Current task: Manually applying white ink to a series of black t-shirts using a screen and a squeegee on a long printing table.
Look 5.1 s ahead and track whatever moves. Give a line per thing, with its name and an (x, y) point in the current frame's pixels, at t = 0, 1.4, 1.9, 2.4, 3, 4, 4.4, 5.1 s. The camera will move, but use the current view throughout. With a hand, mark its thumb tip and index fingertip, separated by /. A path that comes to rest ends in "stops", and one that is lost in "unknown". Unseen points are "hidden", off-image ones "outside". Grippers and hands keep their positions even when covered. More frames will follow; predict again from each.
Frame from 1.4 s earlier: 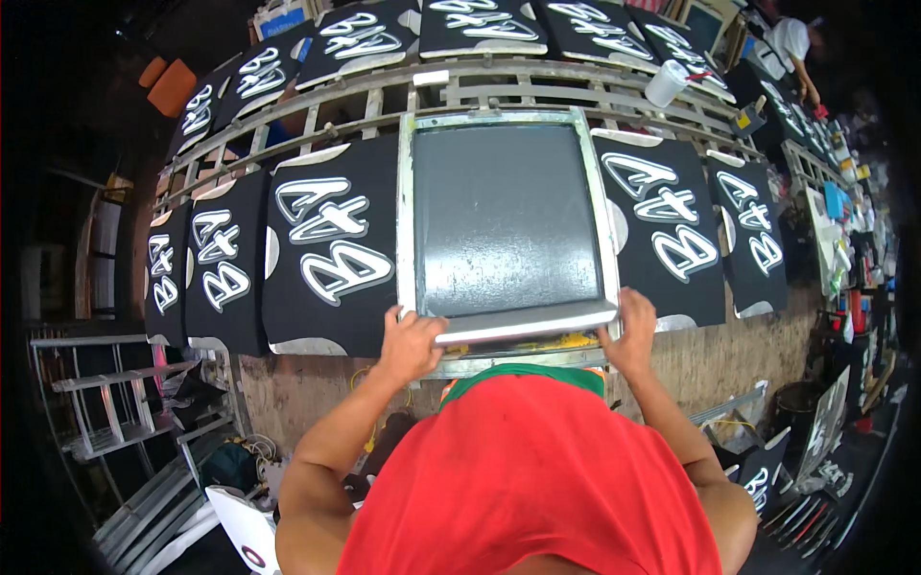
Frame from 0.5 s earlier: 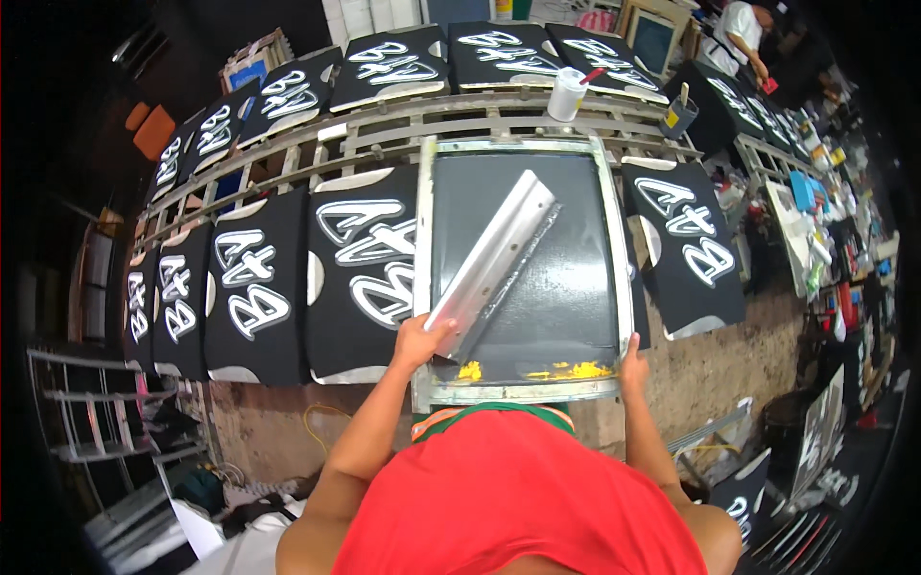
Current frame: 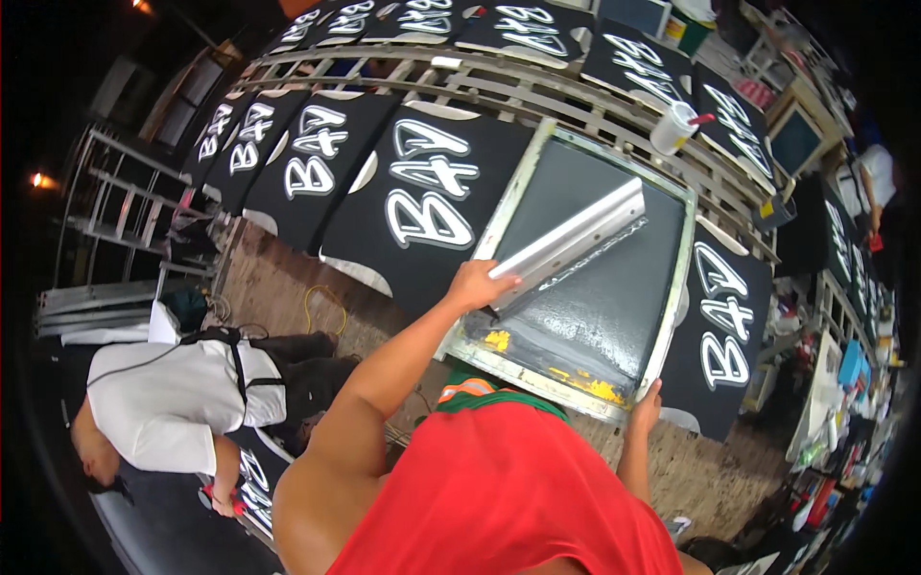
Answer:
aluminium squeegee: (566, 244) (612, 193) (566, 315) (612, 199) (560, 327) (551, 350) (612, 187) (588, 275)
left hand: (520, 279)/(496, 273) (551, 162)/(560, 159) (490, 283)/(506, 272) (557, 164)/(563, 153) (485, 294)/(503, 281) (479, 309)/(496, 297) (542, 159)/(553, 152) (503, 241)/(519, 227)
right hand: (658, 376)/(642, 387) (669, 225)/(666, 212) (635, 352)/(632, 333) (675, 224)/(674, 213) (631, 360)/(630, 341) (623, 378)/(623, 356) (669, 222)/(665, 208) (655, 316)/(655, 299)

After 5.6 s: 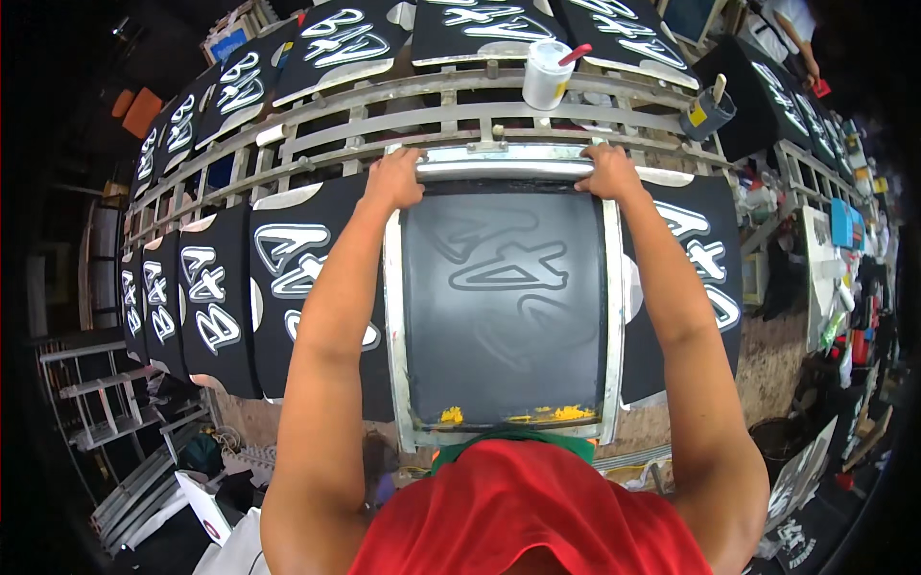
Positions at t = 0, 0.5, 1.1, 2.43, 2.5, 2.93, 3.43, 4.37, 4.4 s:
metal-framed printing screen: (505, 290) (505, 290) (505, 290) (613, 291) (637, 294) (681, 284) (667, 279) (683, 285) (683, 285)
aluminium squeegee: (504, 167) (500, 159) (507, 264) (572, 306) (608, 304) (676, 296) (665, 292) (678, 184) (679, 187)
left hand: (417, 181)/(421, 149) (413, 173)/(419, 145) (411, 271)/(422, 254) (528, 371)/(513, 361) (563, 369)/(546, 359) (649, 350)/(623, 345) (644, 341)/(615, 339) (619, 183)/(625, 167) (622, 188)/(627, 172)
right hand: (582, 185)/(585, 152) (583, 172)/(580, 147) (598, 265)/(589, 249) (704, 373)/(679, 384) (716, 370)/(699, 379) (752, 342)/(733, 352) (743, 336)/(728, 343) (727, 194)/(719, 180) (728, 198)/(720, 184)

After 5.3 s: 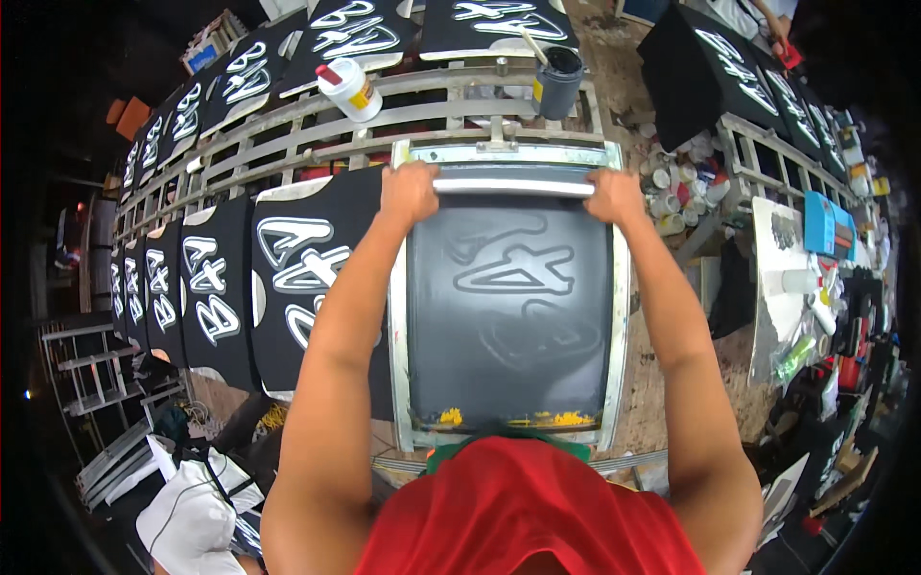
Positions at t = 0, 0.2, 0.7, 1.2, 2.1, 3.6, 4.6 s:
aluminium squeegee: (512, 184) (514, 175) (510, 390) (506, 179) (513, 190) (508, 161) (511, 322)
left hand: (425, 193)/(433, 179) (429, 184)/(435, 170) (423, 391)/(433, 374) (413, 192)/(425, 175) (419, 196)/(428, 181) (422, 172)/(425, 142) (418, 327)/(425, 311)
right hand: (592, 200)/(590, 181) (598, 191)/(595, 176) (595, 392)/(590, 371) (596, 191)/(588, 173) (598, 200)/(589, 184) (596, 180)/(596, 152) (603, 326)/(599, 306)

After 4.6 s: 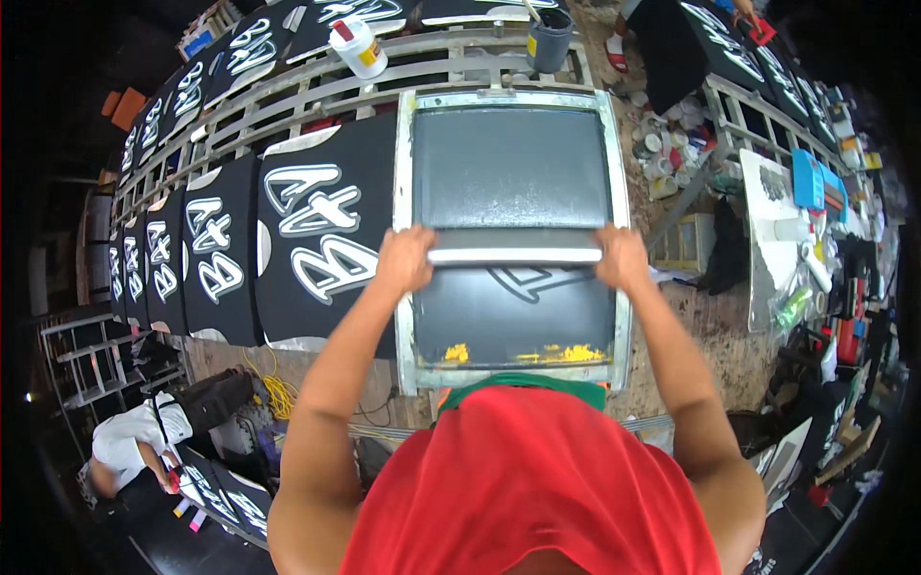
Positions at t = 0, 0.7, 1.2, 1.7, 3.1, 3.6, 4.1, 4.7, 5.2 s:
metal-framed printing screen: (512, 234) (522, 233) (455, 280) (507, 537) (588, 550) stops
aluminium squeegee: (514, 252) (486, 239) (442, 335) (550, 543) (608, 549) outside (605, 513) (588, 557) (581, 573)
left hand: (424, 260)/(430, 244) (436, 297)/(415, 287) (470, 401)/(453, 400) (604, 520)/(608, 509) (644, 529)/(650, 518) (623, 574)/outside (664, 492)/(646, 509) (640, 541)/(629, 547) (630, 559)/(620, 566)
right hand: (602, 256)/(596, 237) (632, 286)/(624, 290) (612, 247)/(613, 247) (461, 452)/(468, 409) (521, 552)/(507, 557) outside (547, 520)/(542, 528) (533, 569)/(536, 570) outside

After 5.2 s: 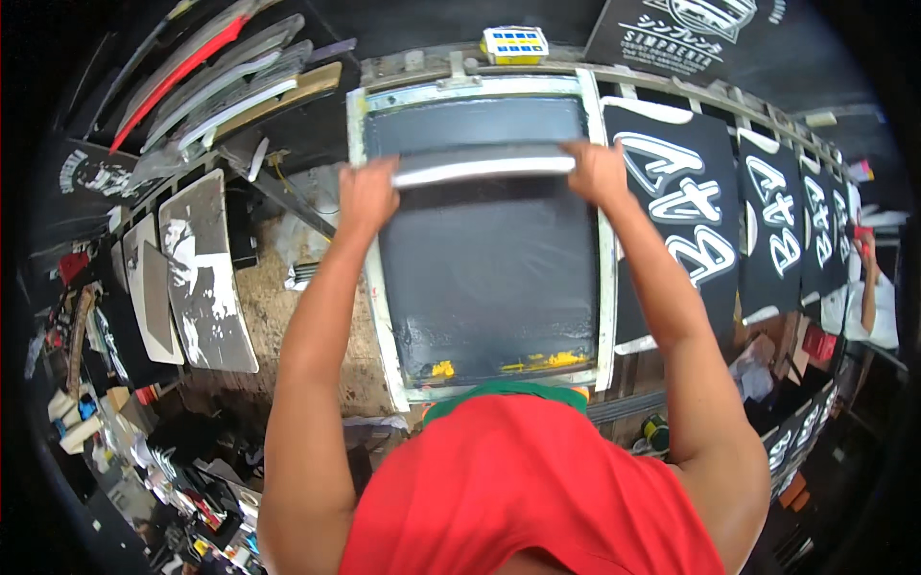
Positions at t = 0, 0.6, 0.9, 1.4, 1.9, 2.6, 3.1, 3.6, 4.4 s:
metal-framed printing screen: (488, 233) (488, 233) (488, 233) (488, 233) (488, 233) (488, 233) (488, 233) (516, 243) (675, 234)
aluminium squeegee: (482, 167) (498, 364) (476, 185) (471, 96) (469, 95) (488, 242) (501, 314) (457, 248) (665, 232)
left hand: (383, 189)/(393, 161) (413, 371)/(420, 345) (377, 206)/(381, 186) (376, 121)/(378, 88) (376, 116)/(380, 86) (389, 257)/(397, 237) (410, 358)/(411, 337) (431, 323)/(418, 311) (648, 296)/(616, 292)
right hand: (578, 170)/(563, 148) (576, 359)/(574, 334) (585, 188)/(579, 167) (562, 104)/(560, 81) (567, 97)/(560, 80) (587, 239)/(579, 221) (616, 334)/(644, 316) (640, 316)/(620, 329) (750, 289)/(730, 297)

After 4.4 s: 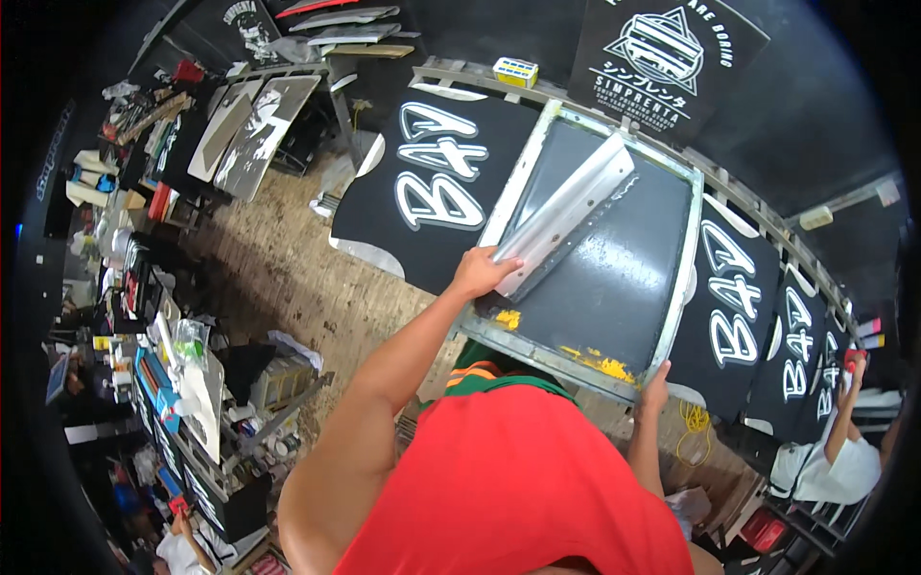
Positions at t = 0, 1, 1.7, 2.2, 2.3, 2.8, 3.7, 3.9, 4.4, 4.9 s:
aluminium squeegee: (561, 217) (580, 233) (621, 177) (587, 262) (610, 198) (562, 331) (558, 339) (601, 225) (628, 148) (629, 147)
left hand: (522, 260)/(503, 256) (526, 266)/(508, 260) (553, 148)/(570, 140) (510, 227)/(532, 212) (538, 170)/(557, 158) (480, 296)/(508, 275) (480, 306)/(502, 289) (521, 195)/(538, 184) (564, 125)/(576, 106) (564, 121)/(576, 105)
right hand: (671, 358)/(649, 369) (676, 316)/(697, 303) (680, 212)/(676, 195) (652, 299)/(652, 270) (673, 237)/(669, 214) (634, 362)/(631, 334) (630, 368)/(625, 348) (672, 268)/(668, 251) (680, 190)/(687, 170) (683, 185)/(686, 170)

